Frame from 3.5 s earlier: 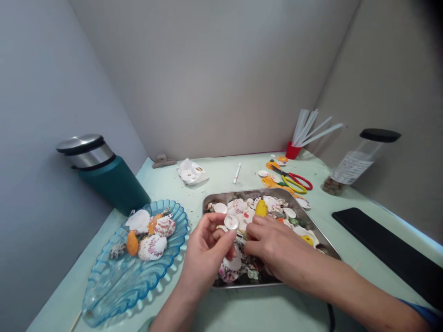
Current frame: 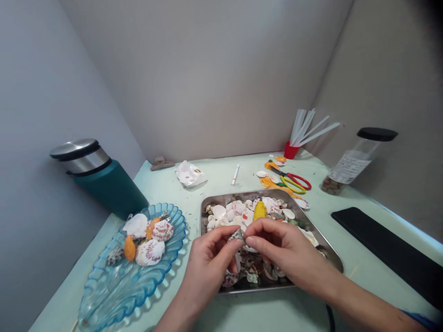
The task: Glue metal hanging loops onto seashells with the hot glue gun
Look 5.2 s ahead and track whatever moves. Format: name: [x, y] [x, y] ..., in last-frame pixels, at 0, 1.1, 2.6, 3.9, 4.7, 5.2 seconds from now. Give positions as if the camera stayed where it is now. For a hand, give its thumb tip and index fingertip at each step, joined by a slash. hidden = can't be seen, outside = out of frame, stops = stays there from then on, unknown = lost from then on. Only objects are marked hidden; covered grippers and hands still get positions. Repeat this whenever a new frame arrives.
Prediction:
left hand: [241, 237]/[242, 233] [240, 238]/[242, 236] [238, 234]/[245, 231] [243, 239]/[247, 244] [238, 235]/[240, 239] [234, 233]/[235, 232]
right hand: [247, 238]/[248, 246] [248, 237]/[245, 246] [248, 247]/[236, 233] [244, 250]/[244, 247] [245, 242]/[246, 243] [250, 246]/[256, 256]

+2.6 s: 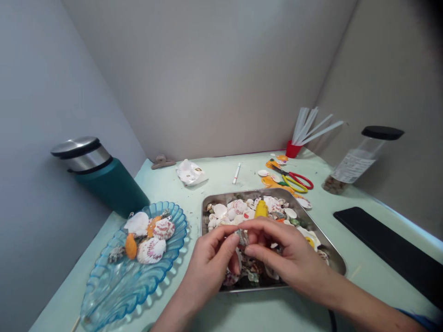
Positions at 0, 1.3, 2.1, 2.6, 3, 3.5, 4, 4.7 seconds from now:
small round white-and-gray seashell: [242, 238] [237, 240] [235, 236] [231, 232] [229, 233] [227, 228] stops
left hand: [240, 233]/[246, 230] [245, 238]/[248, 243] [239, 234]/[241, 238] [235, 232]/[236, 231] [235, 232]/[236, 232] [226, 227]/[230, 229] [224, 227]/[228, 229] [227, 230]/[230, 231]
right hand: [250, 246]/[238, 232] [245, 250]/[246, 246] [247, 241]/[247, 242] [251, 245]/[258, 255] [255, 245]/[256, 249] [247, 241]/[249, 245] [252, 250]/[256, 255] [245, 243]/[246, 250]

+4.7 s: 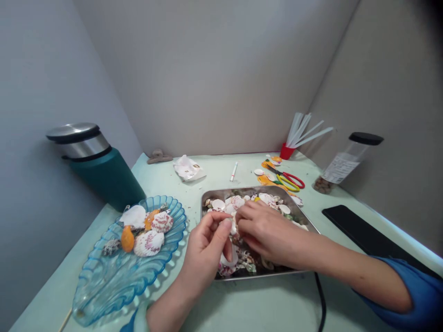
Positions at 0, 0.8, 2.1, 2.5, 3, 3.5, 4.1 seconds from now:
small round white-and-gray seashell: [228, 220] [234, 224] [237, 224] [236, 225] [235, 228] [239, 228] [239, 228]
left hand: [231, 220]/[232, 222] [239, 223]/[238, 221] [241, 227]/[241, 217] [244, 230]/[241, 219] [244, 227]/[246, 224] [237, 223]/[244, 219] [239, 224]/[243, 228]
right hand: [244, 235]/[245, 241] [250, 224]/[249, 229] [247, 223]/[248, 230] [244, 222]/[245, 232] [252, 238]/[233, 226] [247, 237]/[239, 218] [246, 238]/[242, 225]

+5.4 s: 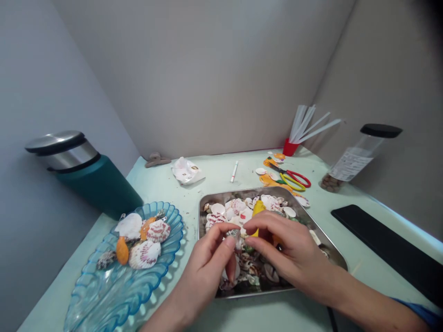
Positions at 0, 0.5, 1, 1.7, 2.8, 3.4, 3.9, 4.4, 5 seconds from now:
small round white-and-gray seashell: [233, 234] [230, 233] [226, 232] [227, 231] [234, 242] [232, 242] [228, 238] [221, 231] [216, 227]
yellow hot glue gun: [259, 209] [259, 209] [259, 209] [259, 209] [259, 209] [259, 209] [264, 228] [281, 214] [284, 234]
small metal hanging loop: hidden hidden hidden hidden [240, 240] [239, 241] hidden hidden [221, 225]
left hand: [235, 234]/[240, 232] [235, 236]/[236, 231] [232, 231]/[233, 228] [235, 234]/[235, 227] [240, 240]/[240, 237] [237, 240]/[237, 234] [234, 238]/[234, 233] [226, 233]/[227, 229] [221, 228]/[221, 223]
right hand: [250, 239]/[245, 236] [252, 255]/[265, 262] [250, 260]/[259, 263] [250, 233]/[249, 240] [248, 241]/[247, 248] [246, 244]/[242, 246] [275, 246]/[273, 229] [284, 229]/[277, 222] [288, 255]/[272, 255]

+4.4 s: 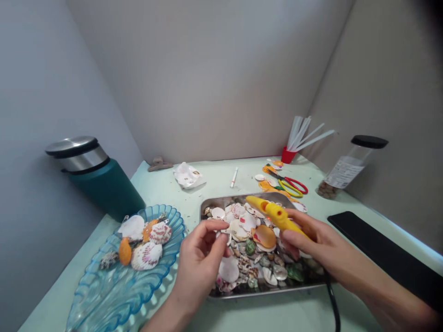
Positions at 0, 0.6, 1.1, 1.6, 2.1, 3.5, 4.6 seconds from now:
yellow hot glue gun: [278, 217] [280, 234] [278, 236] [277, 237] [277, 238] [276, 241] [275, 242]
right hand: [281, 231]/[274, 225] [283, 254]/[269, 257] [282, 258]/[267, 261] [275, 258]/[267, 262] [272, 260]/[270, 264] [270, 262]/[264, 254] [269, 261]/[260, 246]

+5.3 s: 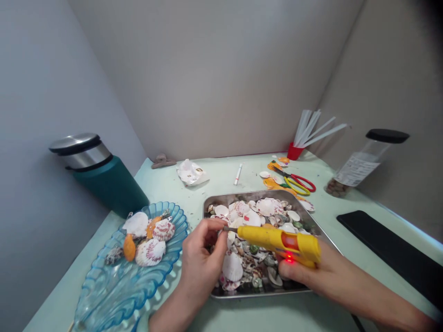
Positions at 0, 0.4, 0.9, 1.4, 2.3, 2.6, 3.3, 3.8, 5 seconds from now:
right hand: [275, 263]/[266, 248] [276, 263]/[266, 247] [276, 263]/[266, 246] [276, 260]/[268, 247] [279, 265]/[269, 246] [279, 265]/[268, 244] [275, 270]/[265, 259] [277, 271]/[265, 255] [284, 270]/[276, 260]

